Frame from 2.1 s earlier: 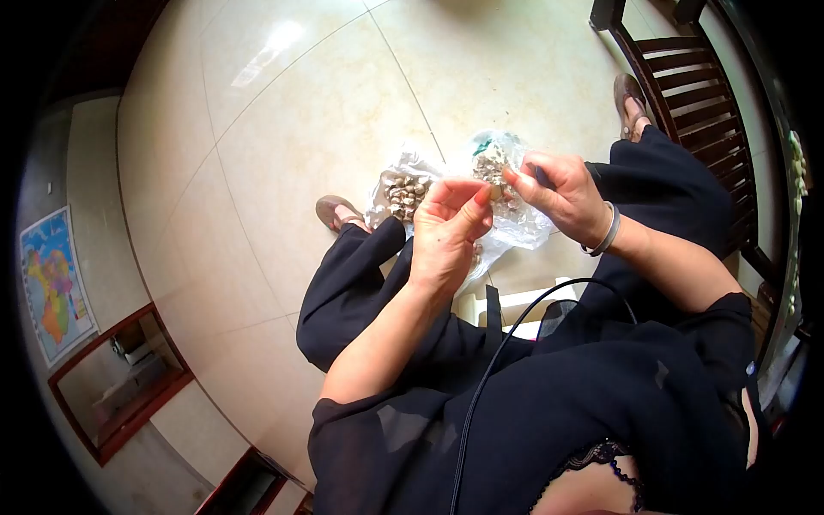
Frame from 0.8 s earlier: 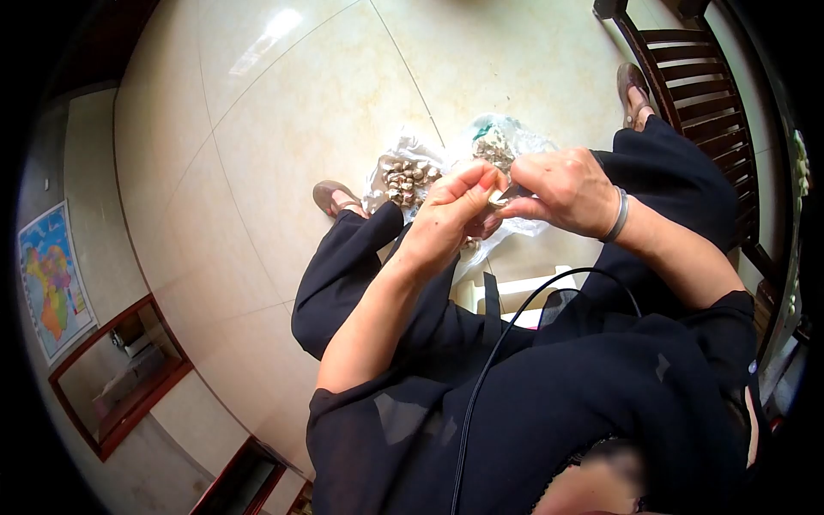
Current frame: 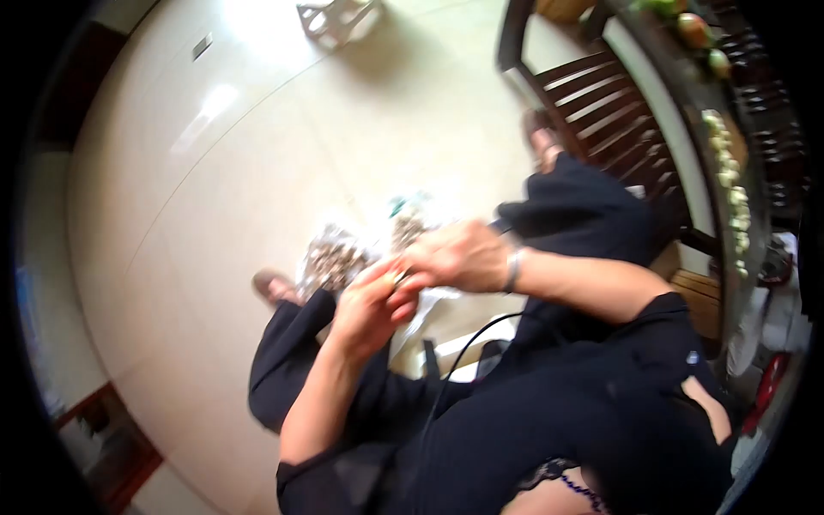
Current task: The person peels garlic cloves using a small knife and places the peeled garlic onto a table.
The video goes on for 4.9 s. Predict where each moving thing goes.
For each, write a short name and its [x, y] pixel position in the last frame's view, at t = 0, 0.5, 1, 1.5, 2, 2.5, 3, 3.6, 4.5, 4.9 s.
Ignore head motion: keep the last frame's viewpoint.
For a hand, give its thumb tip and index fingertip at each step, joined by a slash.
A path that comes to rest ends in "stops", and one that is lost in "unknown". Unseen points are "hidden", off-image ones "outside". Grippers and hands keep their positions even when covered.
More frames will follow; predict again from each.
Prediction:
small dark-handled knife: hidden hidden hidden [426, 243] [424, 257] [424, 265] [425, 248] [421, 246] stops
garlic clove: [400, 274] [401, 260] [399, 255] [402, 257] [374, 248] [391, 257] [403, 256] stops
left hand: [398, 275]/[414, 259] [394, 259]/[404, 258] [391, 262]/[398, 244] [392, 266]/[401, 243] [374, 258]/[370, 238] [382, 259]/[396, 247] [391, 262]/[405, 250] [387, 257]/[403, 246] [391, 259]/[404, 247] [392, 262]/[405, 246]
right hand: [412, 286]/[419, 262] [409, 265]/[435, 247] [410, 253]/[436, 237] [411, 256]/[441, 242] [410, 278]/[430, 253] [421, 278]/[422, 263] [414, 264]/[424, 246] [413, 265]/[420, 241] [411, 261]/[429, 246] [414, 264]/[435, 246]

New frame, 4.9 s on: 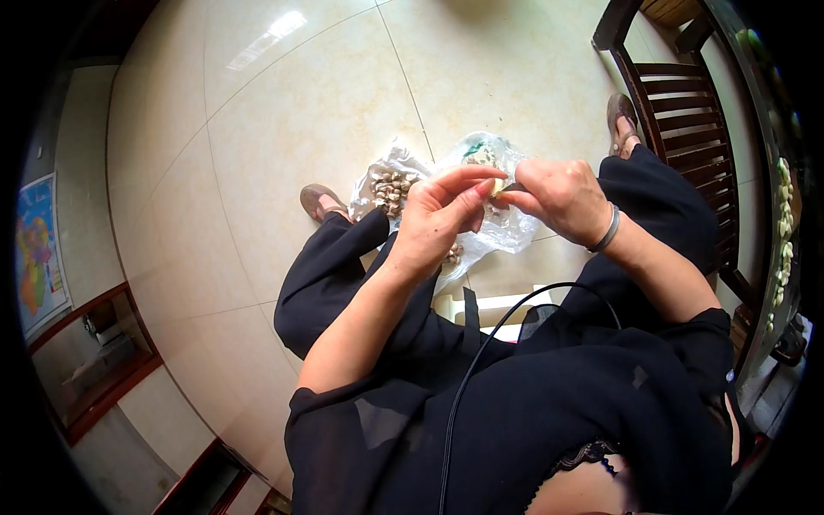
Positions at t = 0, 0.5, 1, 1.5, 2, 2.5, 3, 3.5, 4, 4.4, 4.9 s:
right hand: [506, 200]/[532, 187] [504, 207]/[528, 176] [502, 208]/[530, 184] [505, 206]/[532, 191] [506, 215]/[528, 182] [502, 211]/[530, 187] [502, 210]/[533, 185] [502, 211]/[532, 192] [503, 207]/[533, 189] [504, 207]/[535, 194] [502, 222]/[522, 188]

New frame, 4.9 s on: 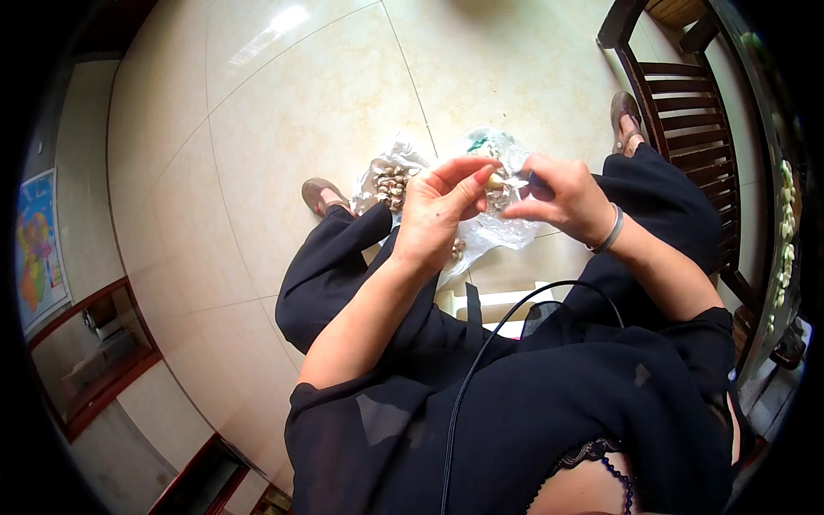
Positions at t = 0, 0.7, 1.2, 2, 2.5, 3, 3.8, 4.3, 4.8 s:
small dark-handled knife: [529, 179] [549, 169] [553, 172] [524, 182] hidden hidden hidden [547, 159] [537, 137]
garlic clove: [497, 178] [503, 180] [508, 184] [472, 158] [492, 165] [785, 166] hidden hidden hidden
left hand: [483, 172]/[497, 168] [491, 174]/[498, 171] [497, 180]/[502, 179] [463, 153]/[483, 150] [486, 160]/[504, 154] [790, 162]/[779, 162] [737, 107]/[732, 103] [456, 136]/[472, 125] [475, 146]/[485, 138]
right hand: [508, 217]/[529, 183] [524, 182]/[512, 184] [525, 180]/[516, 185] [517, 195]/[527, 185] [509, 231]/[510, 209] [544, 228]/[535, 222] [569, 223]/[561, 218] [525, 173]/[537, 160] [526, 146]/[534, 135]

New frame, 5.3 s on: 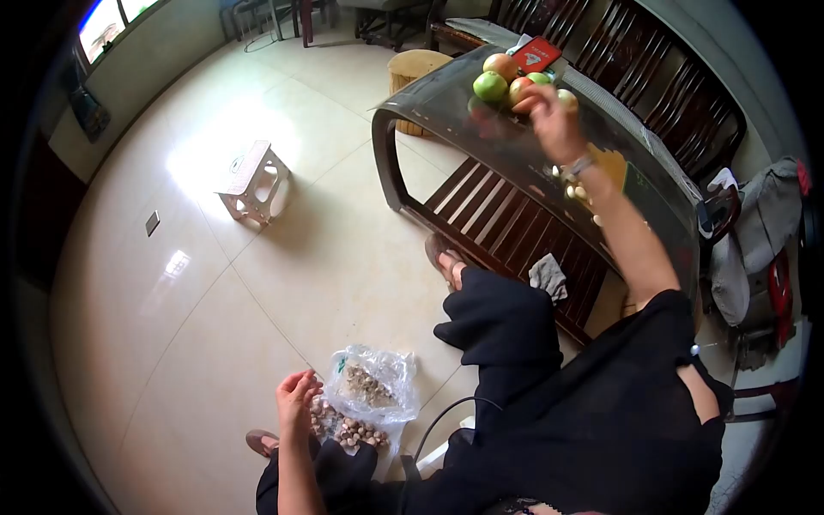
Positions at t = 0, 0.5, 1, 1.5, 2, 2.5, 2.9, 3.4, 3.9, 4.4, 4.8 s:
small dark-handled knife: hidden hidden hidden [417, 228] [321, 379] [320, 382] [327, 393] [323, 390] [333, 397] [332, 402] [334, 405]
garlic clove: hidden hidden hidden hidden [301, 399] [307, 397] [317, 403] [312, 401] [319, 408] stops
left hand: [305, 375]/[310, 373] [318, 351]/[322, 351] [324, 350]/[327, 350] [307, 361]/[314, 356] [292, 407]/[300, 390] [299, 400]/[311, 392] [306, 400]/[318, 399] [302, 397]/[310, 395] [309, 403]/[316, 402] [313, 406]/[321, 405] [317, 410]/[323, 407]
right hand: [531, 101]/[526, 85] [564, 65]/[574, 40] [574, 56]/[582, 34] [407, 240]/[398, 233] [320, 389]/[321, 383] [320, 390]/[324, 383] [327, 405]/[319, 394] [321, 408]/[323, 389] [329, 415]/[337, 391] [331, 420]/[338, 392] [334, 422]/[338, 397]

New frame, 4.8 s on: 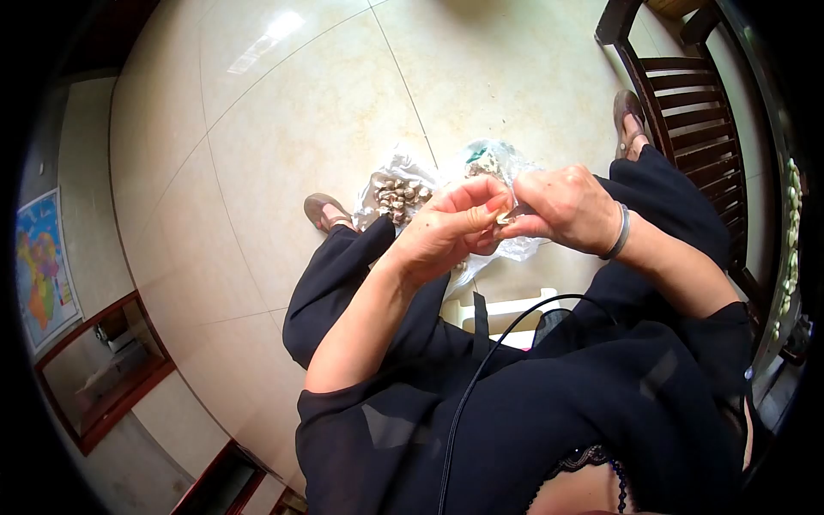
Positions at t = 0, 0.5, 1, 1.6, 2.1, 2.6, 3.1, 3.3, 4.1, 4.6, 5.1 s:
small dark-handled knife: [518, 210] [520, 211] [518, 204] [519, 211] [524, 197] hidden hidden hidden [516, 223] [513, 224] [509, 225]
garlic clove: [502, 215] [503, 216] [502, 210] [504, 213] [506, 201] [506, 198] [505, 191] [487, 181] [472, 176] stops
left hand: [498, 205]/[502, 204] [496, 209]/[501, 211] [493, 200]/[497, 197] [498, 209]/[499, 206] [491, 197]/[497, 191] [500, 202]/[513, 159] [500, 199]/[512, 172] [480, 185]/[491, 158] [469, 185]/[486, 170] stops
right hand: [506, 236]/[525, 200] [508, 237]/[540, 204] [505, 230]/[528, 198] [507, 233]/[527, 195] [510, 214]/[536, 191] [515, 202]/[540, 186] [512, 193]/[547, 183] [513, 204]/[547, 190] [522, 234]/[519, 212] [505, 231]/[531, 208] [513, 233]/[519, 212]

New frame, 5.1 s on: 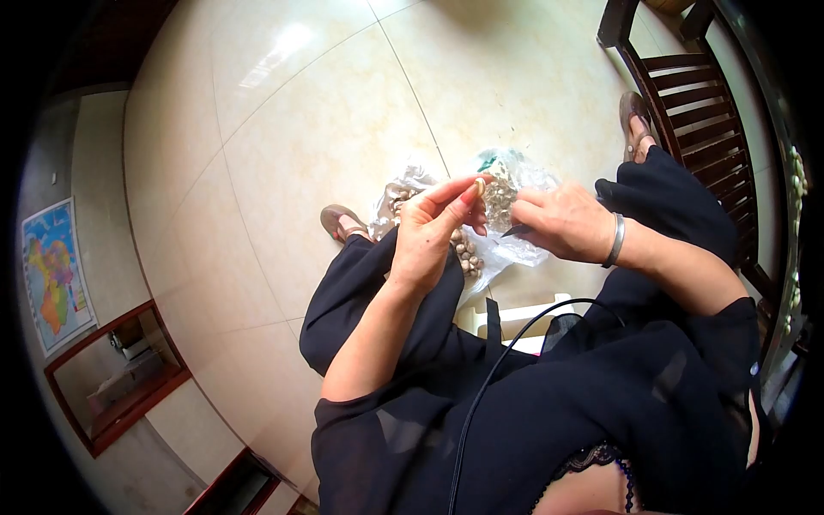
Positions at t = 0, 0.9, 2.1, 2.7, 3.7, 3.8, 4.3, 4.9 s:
small dark-handled knife: [516, 230] [522, 196] hidden [526, 200] [526, 209] [528, 205] [529, 206] [520, 214]
garlic clove: [480, 185] [503, 206] [498, 200] [505, 208] [507, 217] [509, 211] [513, 206] [500, 188]
left hand: [474, 194]/[487, 180] [493, 211]/[509, 194] [496, 205]/[510, 196] [503, 222]/[509, 202] [506, 230]/[512, 217] [498, 215]/[511, 209] [497, 211]/[514, 199] [490, 190]/[503, 183]
right hand: [521, 238]/[526, 218] [513, 214]/[535, 197] [511, 236]/[532, 213] [514, 218]/[539, 194] [517, 225]/[539, 213] [518, 224]/[534, 209] [515, 222]/[539, 203] [509, 228]/[532, 199]

